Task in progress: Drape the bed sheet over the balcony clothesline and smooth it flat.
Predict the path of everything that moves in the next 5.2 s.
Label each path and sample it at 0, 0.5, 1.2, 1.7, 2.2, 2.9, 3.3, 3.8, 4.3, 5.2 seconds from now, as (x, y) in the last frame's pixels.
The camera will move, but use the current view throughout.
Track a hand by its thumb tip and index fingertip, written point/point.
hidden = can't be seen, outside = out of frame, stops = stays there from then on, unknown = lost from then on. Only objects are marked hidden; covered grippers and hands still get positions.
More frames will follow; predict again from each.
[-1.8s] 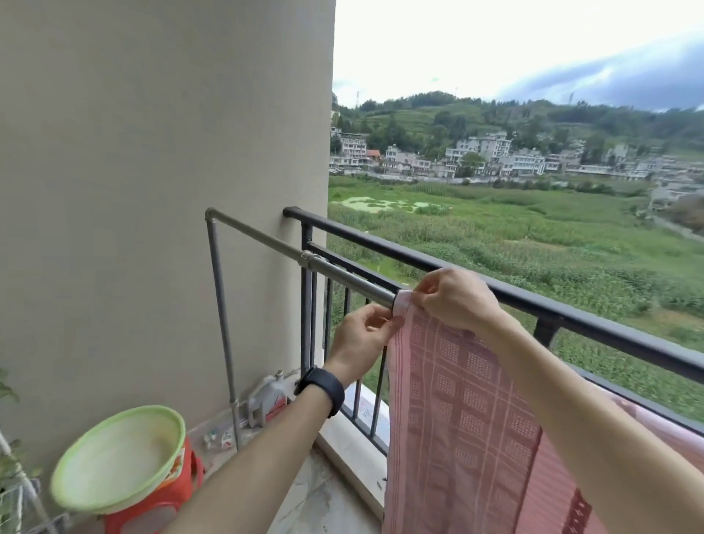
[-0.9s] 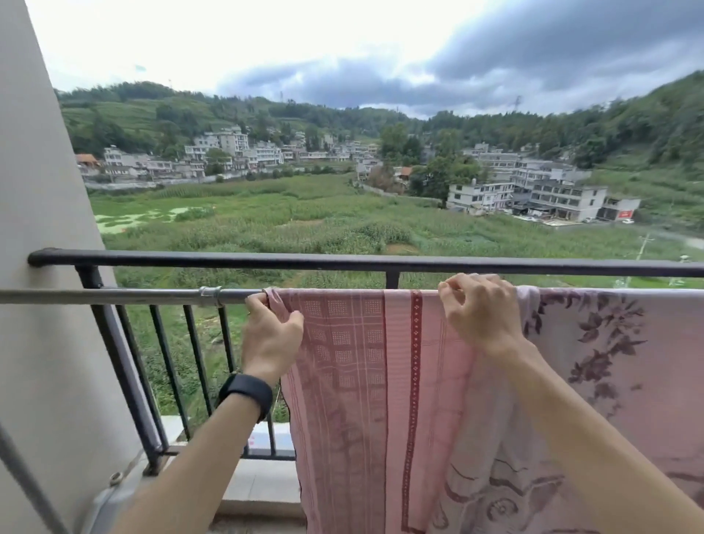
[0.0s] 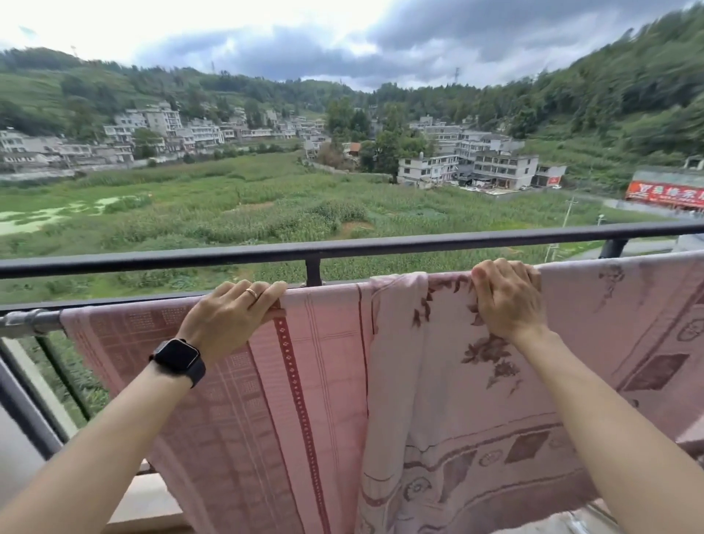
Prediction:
pink patterned bed sheet: (407, 396) (382, 394) (382, 396) (394, 398) (280, 402) (95, 421) outside outside outside outside
left hand: (278, 303)/(277, 278) (258, 296)/(237, 281) (262, 284)/(252, 294) (131, 299)/(122, 313) (3, 335)/outside outside outside outside outside outside
right hand: (484, 264)/(483, 284) (445, 262)/(443, 275) (468, 256)/(465, 271) (499, 258)/(495, 275) (185, 306)/(211, 309) (50, 305)/(86, 298) outside outside outside outside

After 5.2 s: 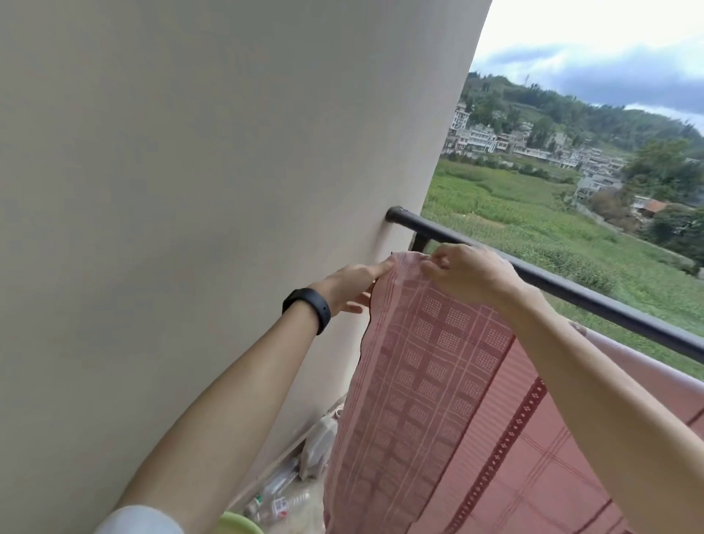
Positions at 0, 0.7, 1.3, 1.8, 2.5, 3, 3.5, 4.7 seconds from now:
pink patterned bed sheet: (495, 418) (549, 473) (623, 526) outside outside hidden hidden hidden
left hand: (397, 253)/(396, 292) (426, 255)/(410, 235) (481, 280)/(476, 281) outside/(684, 383) outside outside unknown
right hand: (421, 257)/(430, 258) (541, 318)/(562, 321) outside outside outside unknown

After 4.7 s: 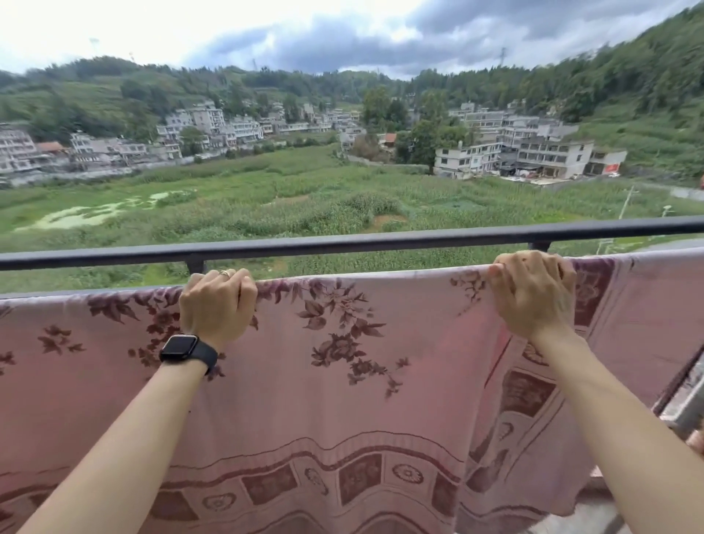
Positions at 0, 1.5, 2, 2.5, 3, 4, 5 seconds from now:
pink patterned bed sheet: (341, 396) (496, 394) (530, 371) (576, 359) (600, 366) (592, 357) (582, 363)
left hand: (241, 276)/(238, 294) (678, 246)/(636, 260) (689, 245)/(657, 254) outside outside outside outside
right hand: (499, 262)/(502, 269) outside outside outside outside outside outside

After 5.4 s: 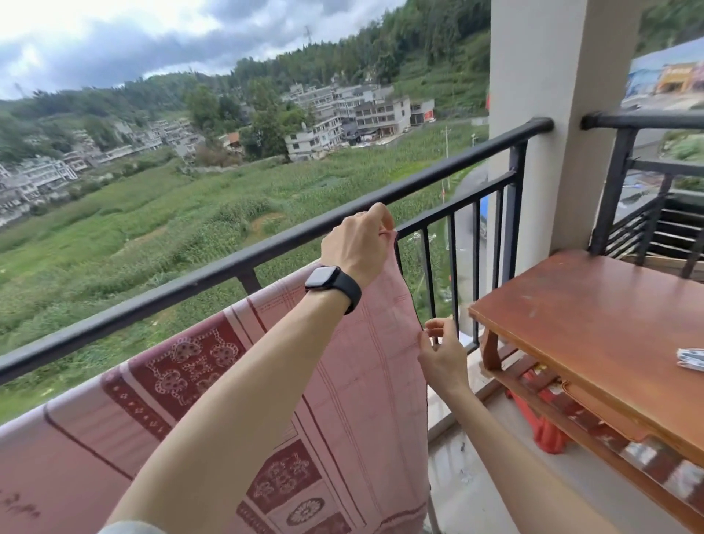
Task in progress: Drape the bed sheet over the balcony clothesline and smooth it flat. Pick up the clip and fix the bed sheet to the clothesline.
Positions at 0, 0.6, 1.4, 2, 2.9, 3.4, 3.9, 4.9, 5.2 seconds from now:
pink patterned bed sheet: (264, 418) (267, 396) (417, 400) (417, 400) (417, 400) (417, 400) (417, 400) (315, 424) (322, 422)
white plastic clip: (691, 363) (691, 363) (691, 363) (691, 363) (692, 348) (635, 305) (501, 345) (407, 239) (392, 242)
white plastic clip: (691, 355) (691, 355) (691, 355) (691, 355) (656, 340) (616, 293) (488, 351) (388, 216) (385, 217)
left hand: (387, 227)/(390, 225) (394, 248)/(397, 228) (648, 390)/(647, 376) (687, 359)/(685, 353) (668, 332)/(648, 333) (638, 290)/(639, 289) (507, 335)/(503, 329) (398, 225)/(393, 226) (400, 224)/(390, 222)
right hand: (420, 332)/(424, 328) (417, 345)/(415, 351) outside outside outside/(698, 342) (654, 304)/(647, 296) (519, 342)/(514, 339) (443, 237)/(428, 228) (424, 229)/(412, 226)

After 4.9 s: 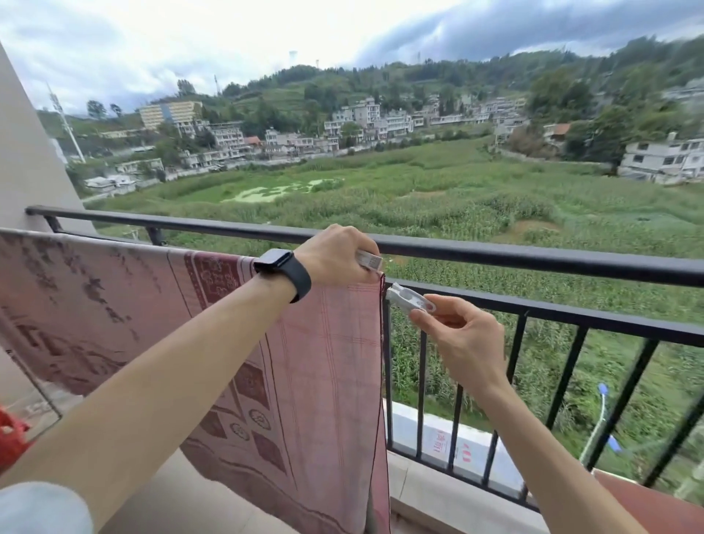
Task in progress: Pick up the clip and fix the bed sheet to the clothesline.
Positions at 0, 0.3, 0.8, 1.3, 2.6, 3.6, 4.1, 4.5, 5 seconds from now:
pink patterned bed sheet: (231, 358) (229, 359) (226, 355) (226, 355) (309, 403) (300, 415) (301, 453) (303, 455) (307, 457)
white plastic clip: (409, 298) (394, 291) (378, 303) stops
white plastic clip: (368, 261) (369, 260) (343, 324) (401, 508) (394, 530) (403, 529) outside stops
left hand: (377, 275)/(374, 273) (384, 276)/(379, 268) (354, 327)/(360, 339) (403, 498)/(403, 503) (385, 519)/(380, 522) (388, 514)/(382, 506) outside outside outside
right hand: (413, 317)/(422, 301) (403, 296)/(405, 287) (404, 371)/(414, 352) outside/(401, 528) (388, 520)/(374, 533) (391, 529)/outside outside outside outside

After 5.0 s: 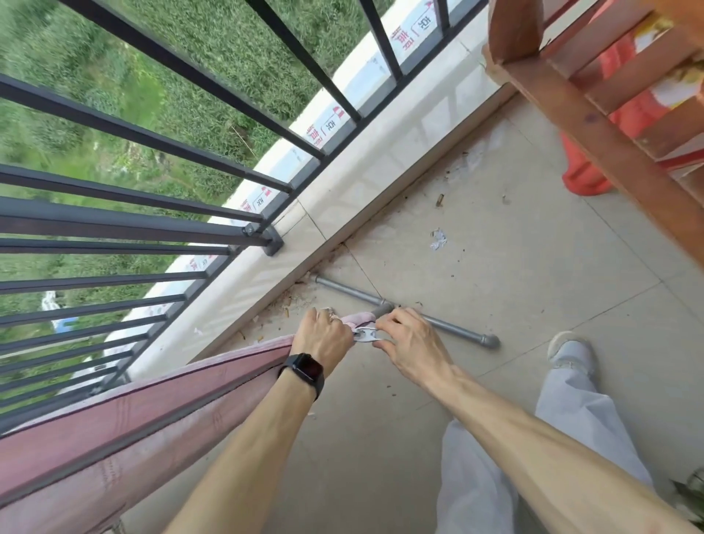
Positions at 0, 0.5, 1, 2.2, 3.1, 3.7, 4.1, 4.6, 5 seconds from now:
white plastic clip: (370, 334) (358, 329) (346, 349) hidden hidden hidden hidden hidden hidden
left hand: (344, 329)/(333, 334) (340, 335)/(337, 340) (391, 387)/(389, 370) unknown
right hand: (377, 351)/(379, 334) (367, 338)/(362, 329) (461, 372)/(444, 346) unknown

